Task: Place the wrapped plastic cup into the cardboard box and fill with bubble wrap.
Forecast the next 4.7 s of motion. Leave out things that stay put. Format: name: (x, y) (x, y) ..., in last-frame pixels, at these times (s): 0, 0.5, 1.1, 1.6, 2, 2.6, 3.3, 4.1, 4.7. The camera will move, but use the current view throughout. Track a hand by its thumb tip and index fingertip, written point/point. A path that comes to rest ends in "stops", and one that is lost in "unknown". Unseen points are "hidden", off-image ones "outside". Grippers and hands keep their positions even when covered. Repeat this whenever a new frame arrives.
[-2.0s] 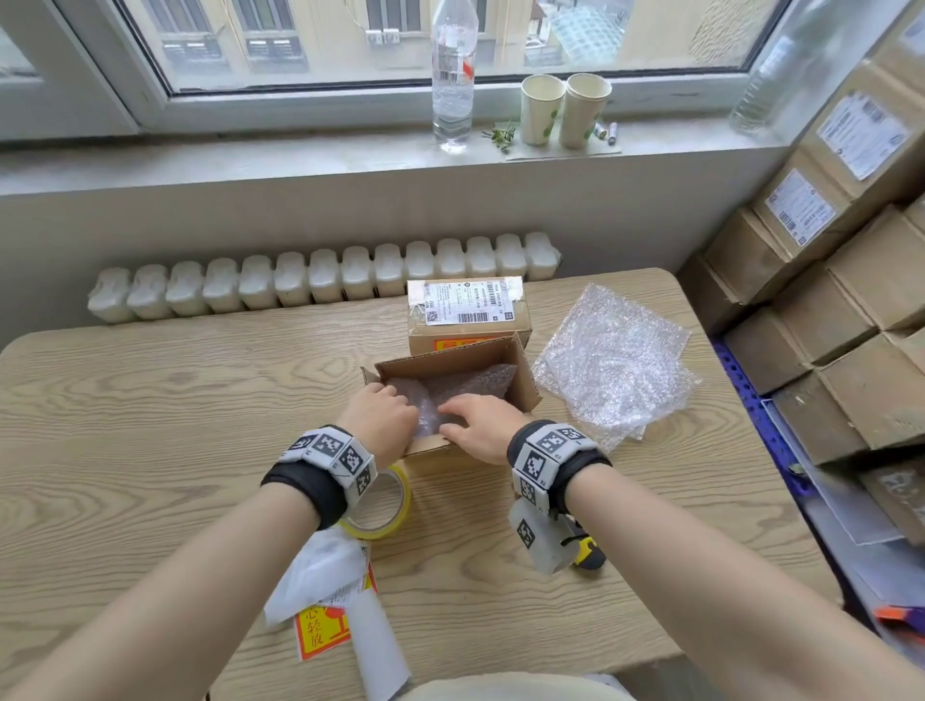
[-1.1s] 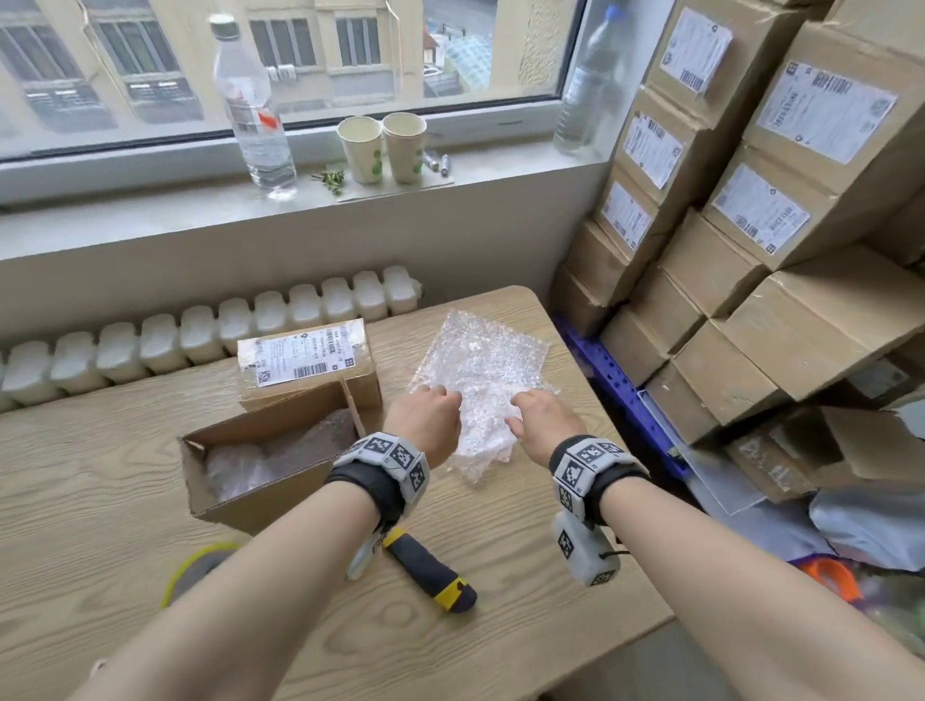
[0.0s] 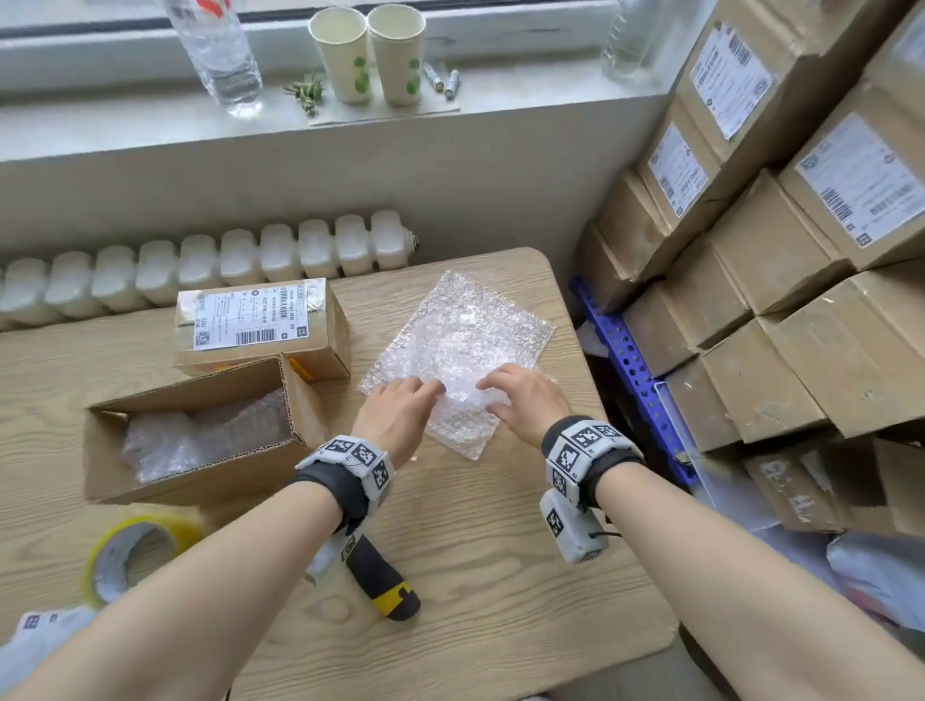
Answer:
bubble wrap sheet: (462, 361) (460, 310) (440, 382) (435, 408) (433, 411) (444, 395) (313, 374) (144, 448) (116, 363)
left hand: (428, 399)/(443, 384) (381, 331)/(341, 279) (354, 397)/(344, 339) (363, 423)/(392, 392) (356, 414)/(396, 365) (382, 401)/(375, 360) (223, 371)/(221, 338) (34, 471)/(49, 415) (33, 388)/(49, 352)
right hand: (487, 398)/(477, 379) (501, 317)/(502, 315) (495, 382)/(493, 356) (496, 434)/(498, 381) (500, 416)/(486, 389) (530, 396)/(554, 369) (385, 362)/(403, 345) (180, 421)/(195, 392) (95, 405)/(227, 305)

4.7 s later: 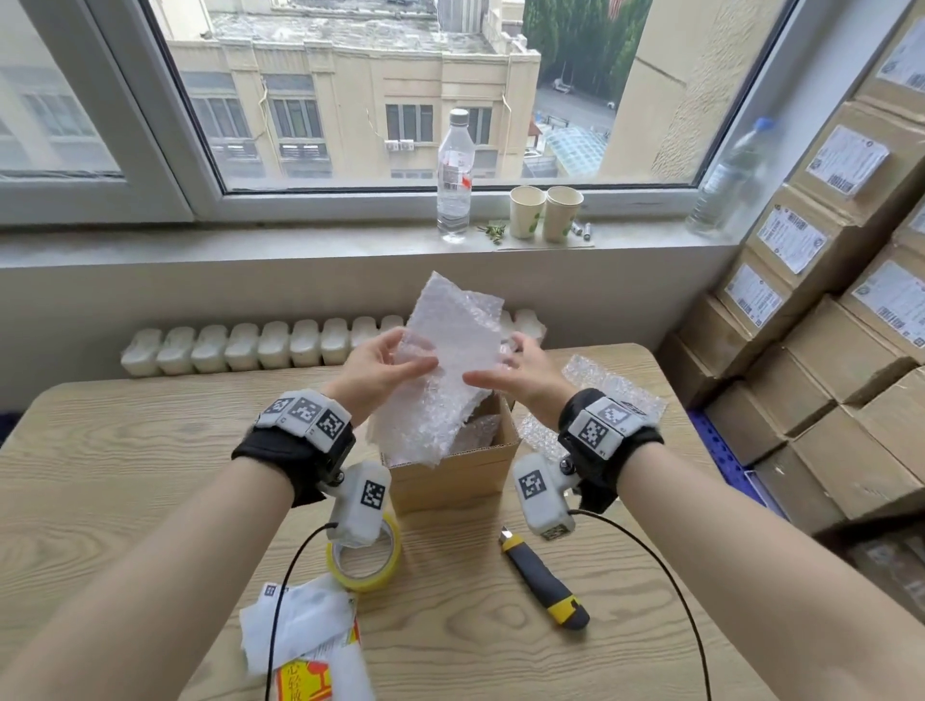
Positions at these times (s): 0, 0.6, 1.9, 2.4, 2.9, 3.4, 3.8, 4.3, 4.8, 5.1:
plain brown cardboard box: (455, 463) (455, 463) (455, 463) (455, 463) (455, 463) (444, 444) (443, 441) (441, 435) (438, 434) (442, 423)
bubble wrap sheet: (442, 366) (460, 401) (457, 427) (474, 431) (481, 429) (493, 433) (490, 431) (482, 429) (483, 427) (484, 420)
left hand: (436, 364)/(435, 348) (427, 394)/(439, 379) (441, 426)/(431, 398) (447, 430)/(469, 414) (477, 402)/(470, 396) (483, 440)/(495, 413) (491, 426)/(492, 426) (497, 448)/(485, 464) (482, 459)/(483, 427) (483, 438)/(484, 423)
right hand: (459, 380)/(501, 340) (500, 396)/(494, 375) (508, 430)/(492, 408) (526, 425)/(502, 415) (511, 446)/(494, 437) (520, 443)/(509, 411) (517, 441)/(508, 406) (516, 439)/(497, 414) (508, 440)/(511, 382) (495, 424)/(508, 395)

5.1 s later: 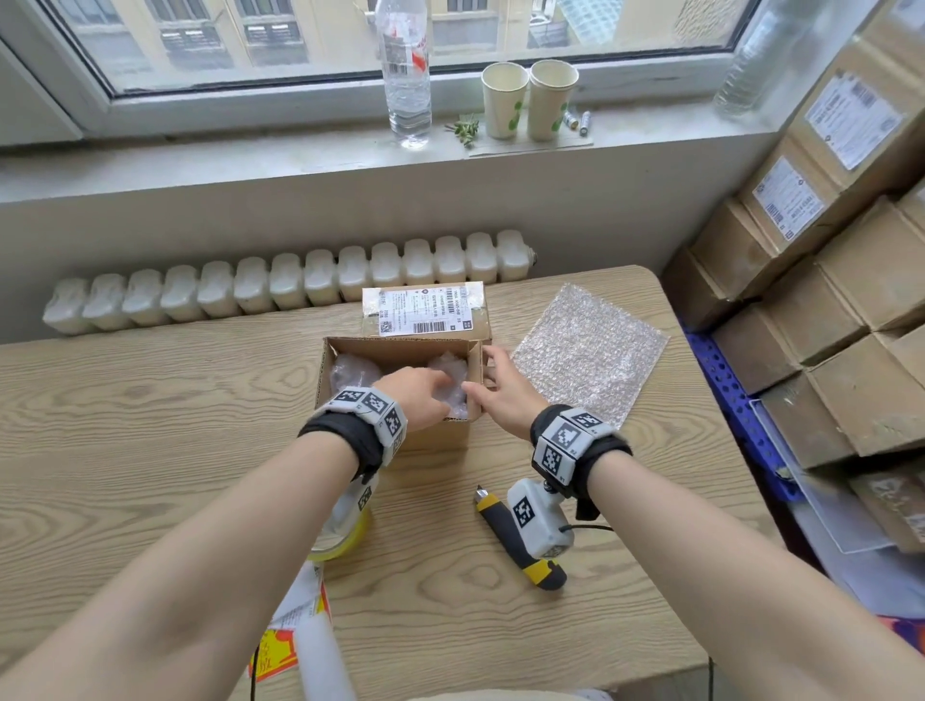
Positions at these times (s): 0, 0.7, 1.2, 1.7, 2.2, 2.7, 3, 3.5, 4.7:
plain brown cardboard box: (405, 382) (397, 405) stops
bubble wrap sheet: (587, 356) (587, 356) (592, 359) (599, 378) (615, 391) (573, 315) (445, 293) (394, 354) (400, 395)
left hand: (447, 401)/(452, 380) (566, 373)/(565, 367) (569, 394)/(562, 371) (553, 387)/(558, 368) (566, 386)/(569, 384) (503, 311)/(512, 308) (355, 325)/(366, 320) (316, 413)/(323, 412) (319, 438)/(349, 443)
right hand: (460, 385)/(479, 347) (625, 389)/(620, 380) (636, 393)/(628, 382) (628, 404)/(623, 375) (668, 388)/(663, 383) (648, 335)/(637, 328) (545, 323)/(528, 320) (461, 401)/(453, 403) (473, 429)/(449, 428)

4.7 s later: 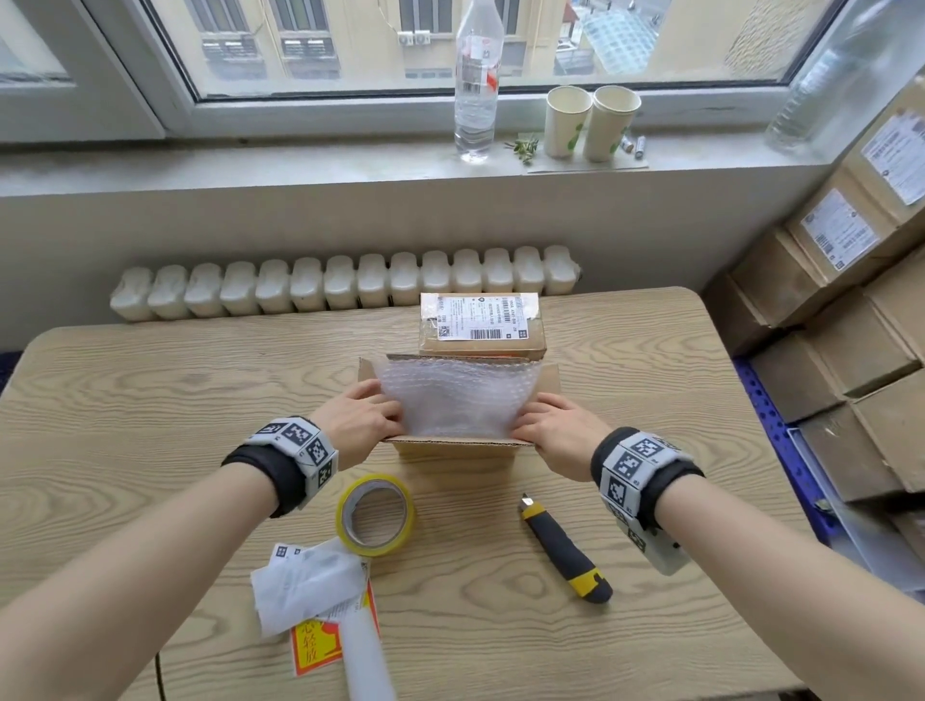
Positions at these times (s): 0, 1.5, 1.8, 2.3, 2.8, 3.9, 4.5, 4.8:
left hand: (377, 434)/(404, 441) (432, 473)/(448, 424) (430, 476)/(446, 427) (428, 480)/(435, 438) (425, 481)/(419, 391) (418, 500)/(418, 455) (431, 469)/(436, 425) (428, 471)/(424, 408)
right hand: (531, 435)/(504, 433) (514, 443)/(501, 426) (507, 438)/(487, 411) (517, 437)/(501, 407) (500, 411)/(491, 376) (492, 427)/(477, 408) (503, 420)/(480, 397) (520, 418)/(500, 387)

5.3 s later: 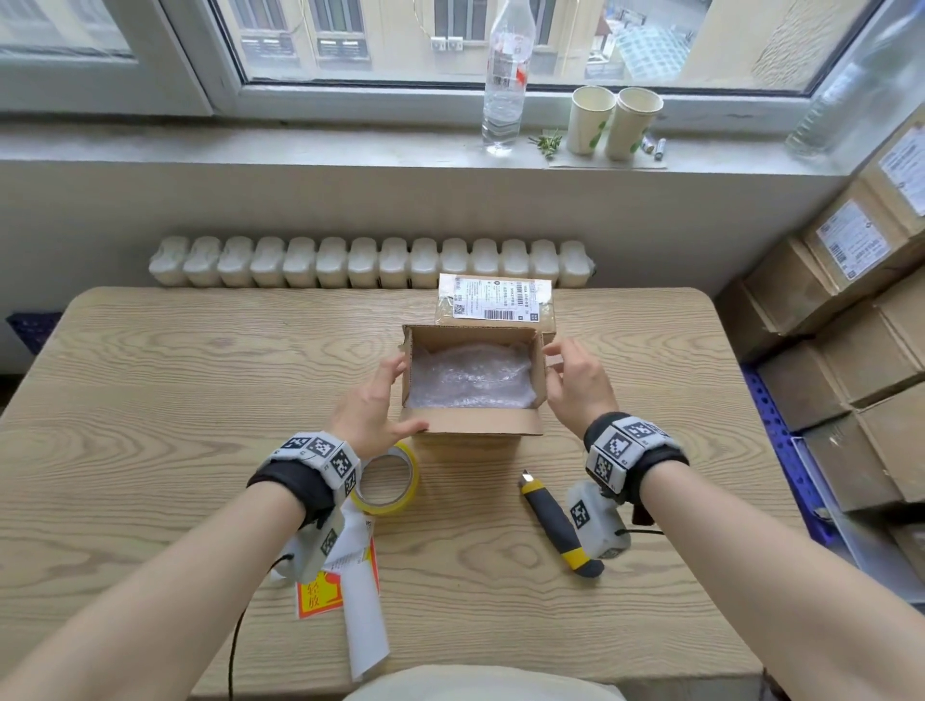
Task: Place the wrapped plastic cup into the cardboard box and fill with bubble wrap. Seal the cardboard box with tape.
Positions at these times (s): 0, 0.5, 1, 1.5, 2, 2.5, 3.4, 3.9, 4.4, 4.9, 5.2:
yellow tape roll: (382, 478) (382, 478) (382, 478) (382, 478) (382, 478) (382, 478) (383, 473) (406, 461) (384, 427) (365, 428) (371, 432)
left hand: (426, 424)/(403, 356) (440, 423)/(432, 389) (429, 386)/(407, 306) (428, 386)/(435, 358) (436, 399)/(441, 359) (404, 406)/(442, 363) (383, 502)/(394, 489) (399, 463)/(409, 454) (381, 398)/(365, 420) (398, 398)/(376, 406) (407, 396)/(397, 394)
right hand: (552, 368)/(544, 353) (501, 389)/(503, 398) (507, 392)/(524, 342) (508, 395)/(491, 359) (495, 402)/(484, 363) (502, 406)/(484, 363) (420, 497)/(424, 478) (421, 443)/(428, 443) (410, 382)/(412, 389) (429, 390)/(433, 391) (438, 391)/(448, 386)

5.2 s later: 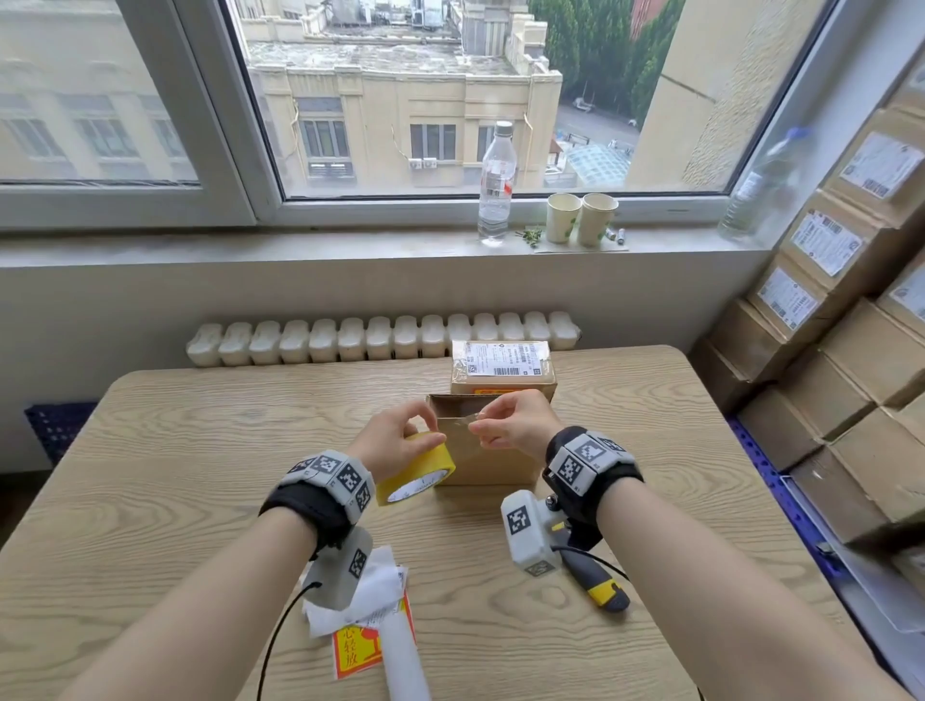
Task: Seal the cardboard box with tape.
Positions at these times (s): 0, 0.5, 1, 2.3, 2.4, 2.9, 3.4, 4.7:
yellow tape roll: (413, 468) (414, 445) (432, 437) (485, 409) (479, 412) (486, 411) (493, 401) (495, 407)
left hand: (444, 433)/(436, 432) (452, 414)/(441, 417) (474, 396)/(463, 399) (464, 416)/(474, 381) (460, 427)/(455, 392) (458, 417)/(454, 396) (468, 404)/(465, 378) (478, 409)/(463, 387)
right hand: (470, 427)/(478, 423) (512, 415)/(523, 384) (526, 417)/(520, 405) (536, 410)/(541, 415) (536, 412)/(540, 417) (548, 423)/(557, 422) (555, 418)/(563, 418) (559, 431)/(539, 424)

